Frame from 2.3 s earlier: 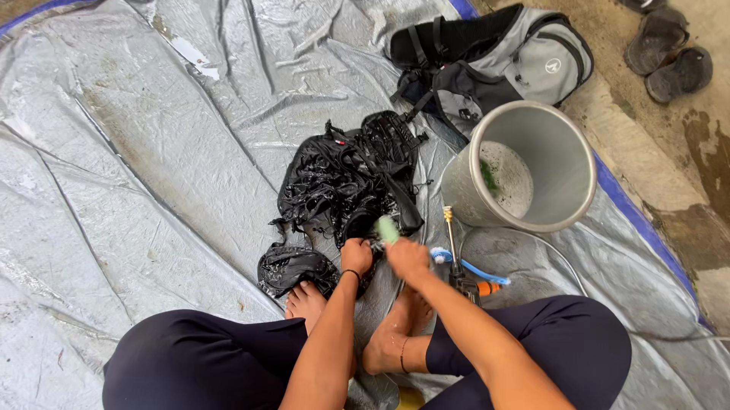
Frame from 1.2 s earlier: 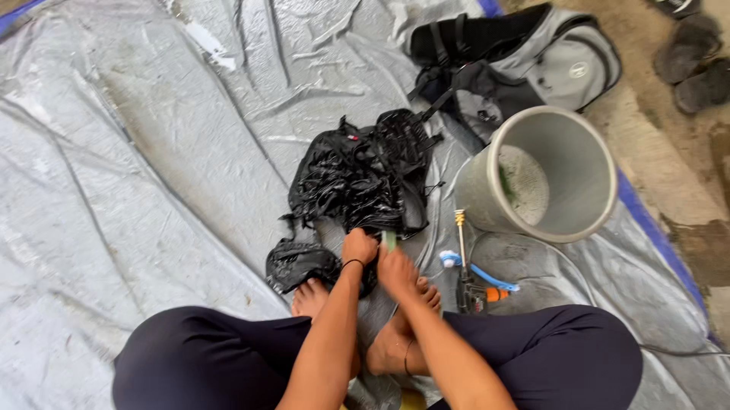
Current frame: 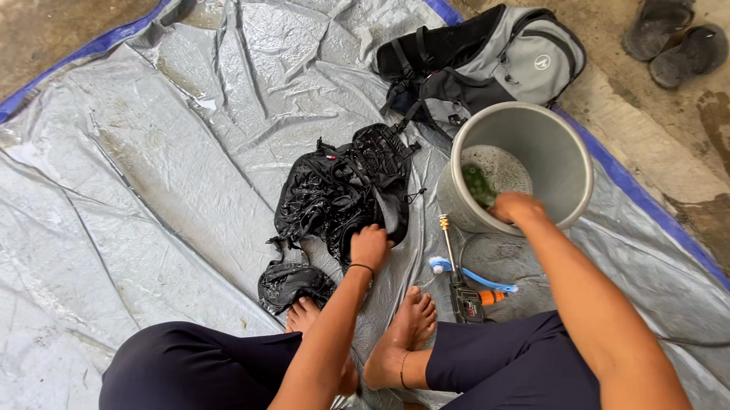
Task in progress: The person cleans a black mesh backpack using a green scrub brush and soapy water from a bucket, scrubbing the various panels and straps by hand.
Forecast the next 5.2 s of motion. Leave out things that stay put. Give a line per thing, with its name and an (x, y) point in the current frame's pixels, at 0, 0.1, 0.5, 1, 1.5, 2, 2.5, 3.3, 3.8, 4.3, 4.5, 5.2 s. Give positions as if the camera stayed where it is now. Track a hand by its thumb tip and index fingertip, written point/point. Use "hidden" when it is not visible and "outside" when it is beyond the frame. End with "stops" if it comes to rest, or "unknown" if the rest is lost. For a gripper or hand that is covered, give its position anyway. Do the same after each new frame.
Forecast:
black mesh backpack: (336, 211) (336, 210) (333, 217) (333, 218) (328, 221) (331, 226) (331, 229) (328, 226) (329, 227) (330, 219) (331, 216) (391, 254)
green scrub brush: (488, 210) (500, 194) (463, 168) (363, 230) (381, 221) (382, 220) (365, 262) (361, 240) (387, 220) (391, 210) (434, 180) (429, 70)
left hand: (391, 245)/(385, 237) (371, 234)/(367, 237) (365, 260)/(356, 259) (358, 267)/(362, 261) (356, 251)/(354, 264) (360, 254)/(362, 254) (340, 244)/(357, 255) (355, 250)/(352, 265) (363, 259)/(343, 246) (346, 288)/(333, 259) (340, 253)/(341, 244) (319, 222)/(351, 206)
right hand: (495, 212)/(506, 216) (504, 201)/(516, 204) (477, 167)/(481, 197) (366, 236)/(382, 225) (383, 229)/(404, 224) (381, 230)/(400, 231) (368, 269)/(386, 258) (364, 255)/(378, 254) (371, 221)/(394, 241) (380, 220)/(387, 233) (411, 187)/(408, 201) (413, 92)/(425, 128)

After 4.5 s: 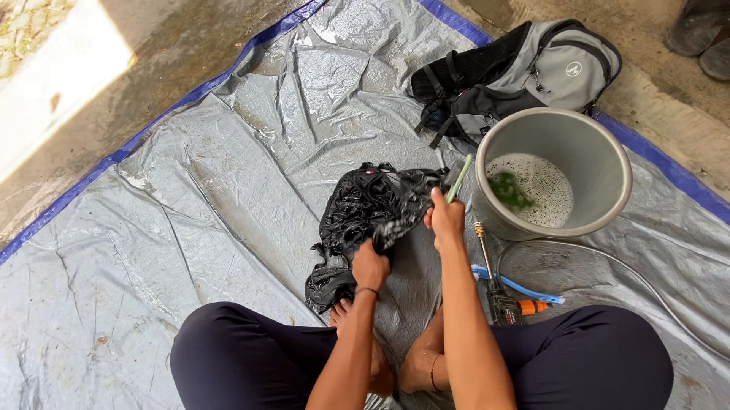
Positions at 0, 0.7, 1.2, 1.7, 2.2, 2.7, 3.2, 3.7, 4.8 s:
black mesh backpack: (367, 222) (410, 244) (395, 229) (393, 229) (340, 214) (338, 215) (330, 219) (331, 219) (339, 228)
green scrub brush: (457, 182) (436, 82) (482, 135) (526, 153) (533, 188) (521, 193) hidden hidden hidden
left hand: (376, 257)/(378, 249) (342, 209)/(368, 197) (365, 249)/(347, 252) (345, 251)/(343, 250) (415, 250)/(406, 219) (432, 257)/(421, 255) (377, 189)/(367, 172) (424, 210)/(404, 184) (332, 226)/(289, 196)
right hand: (435, 189)/(434, 203) (424, 101)/(439, 131) (488, 145)/(497, 155) (532, 171)/(539, 185) (531, 192)/(551, 203) (523, 192)/(542, 193) (500, 201)/(509, 199) (503, 218)/(513, 215) (491, 205)/(506, 207)

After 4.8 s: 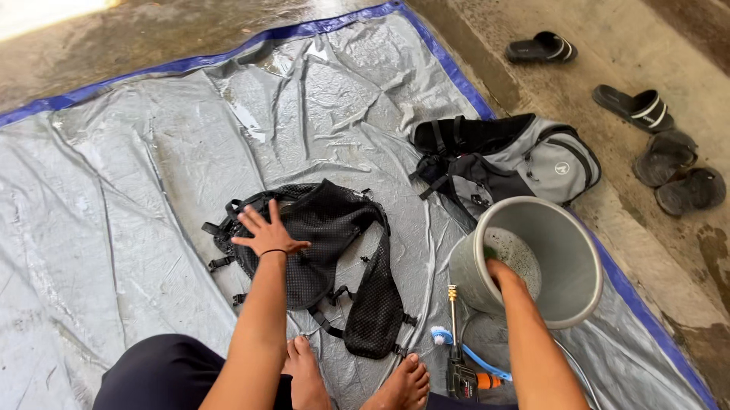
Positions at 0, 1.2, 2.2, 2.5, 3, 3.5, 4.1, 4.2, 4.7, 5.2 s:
black mesh backpack: (314, 251) (330, 259) (327, 253) (328, 250) (329, 254) stops
green scrub brush: hidden (525, 220) (359, 318) (365, 310) (364, 322) (388, 270) (375, 321) (389, 294) (379, 339) (397, 293)
left hand: (309, 247)/(272, 203) (386, 334)/(377, 299) (380, 374)/(362, 330) (385, 377)/(371, 329) (385, 381)/(382, 335) (379, 365)/(383, 331) (382, 379)/(383, 332) (383, 381)/(383, 331) (372, 357)/(364, 324) (378, 364)/(367, 316)
right hand: (476, 269)/(485, 273) (543, 233)/(552, 244) (363, 328)/(375, 311) (367, 325)/(380, 310) (373, 329)/(378, 312) (389, 272)/(408, 272) (377, 324)/(393, 311) (392, 297)/(412, 295) (377, 341)/(393, 327) (396, 299)/(416, 307)

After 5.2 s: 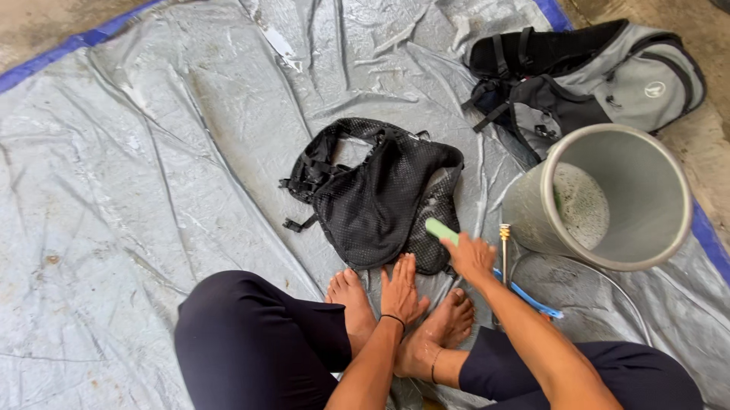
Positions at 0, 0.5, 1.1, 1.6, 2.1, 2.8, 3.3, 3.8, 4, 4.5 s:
green scrub brush: (443, 232) (582, 129) (566, 210) (478, 221) (450, 232) (448, 237) (453, 230) (425, 235) (422, 227) (448, 216)
left hand: (424, 298)/(412, 254) (427, 288)/(411, 250) (419, 270)/(409, 242) (409, 258)/(406, 226) (417, 259)/(404, 227) (415, 269)/(409, 240) (426, 296)/(415, 258) stops
right hand: (442, 238)/(462, 245) (587, 137)/(586, 163) (558, 193)/(573, 230) (491, 206)/(507, 220) (458, 232)/(471, 235) (453, 235)/(470, 239) (456, 228)/(478, 233) (425, 238)/(449, 234) (422, 226)/(444, 221) (449, 214)/(468, 224)

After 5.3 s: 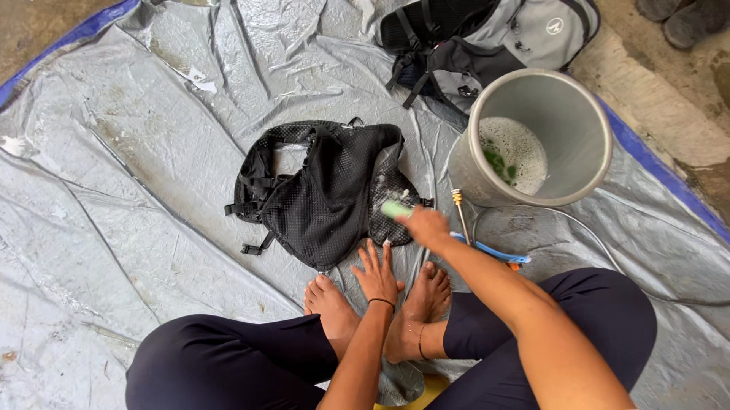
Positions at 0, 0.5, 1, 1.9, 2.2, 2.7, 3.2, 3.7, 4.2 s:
black mesh backpack: (324, 191) (323, 192) (324, 193) (326, 190) (326, 193) (323, 196) (324, 193) (316, 206) (317, 209)
green scrub brush: (398, 212) (401, 243) (418, 197) (384, 241) (375, 251) (388, 204) (408, 213) (384, 271) (388, 240)
left hand: (400, 284)/(385, 246) (399, 283)/(384, 244) (398, 279)/(384, 246) (398, 282)/(395, 258) (403, 291)/(394, 263) (406, 288)/(394, 257) (402, 279)/(393, 262) (381, 299)/(364, 307) (381, 296)/(363, 308)
right hand: (396, 216)/(420, 220) (394, 257)/(411, 264) (416, 207)/(433, 210) (392, 250)/(406, 235) (376, 260)/(393, 244) (391, 216)/(414, 207) (406, 229)/(425, 232) (393, 280)/(403, 261) (401, 253)/(409, 238)

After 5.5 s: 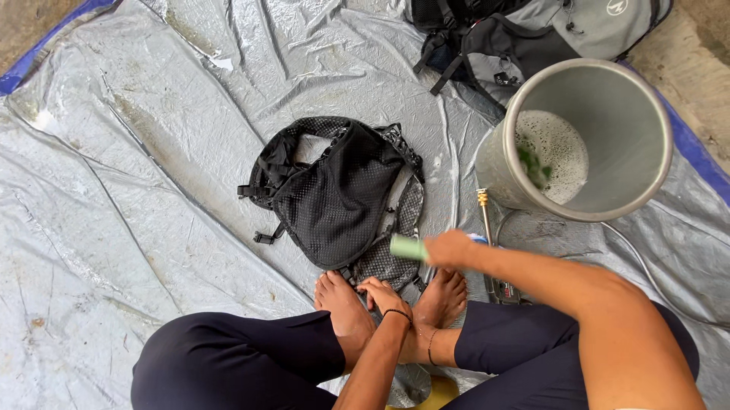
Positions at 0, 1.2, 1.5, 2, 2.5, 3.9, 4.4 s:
black mesh backpack: (340, 197) (342, 198) (342, 198) (350, 200) (357, 198) stops
green scrub brush: (409, 248) (449, 117) (581, 95) hidden hidden (379, 238) (392, 273)
left hand: (396, 297)/(377, 295) (394, 293)/(377, 296) (395, 288)/(380, 283) (402, 252)/(385, 241) (412, 248)/(380, 226) (361, 250)/(326, 231) (344, 261)/(329, 234)
right hand: (425, 261)/(434, 252) (452, 145)/(475, 128) (576, 113)/(595, 146) (541, 184)/(539, 182) (530, 187)/(539, 180) (387, 248)/(404, 238) (394, 267)/(408, 250)

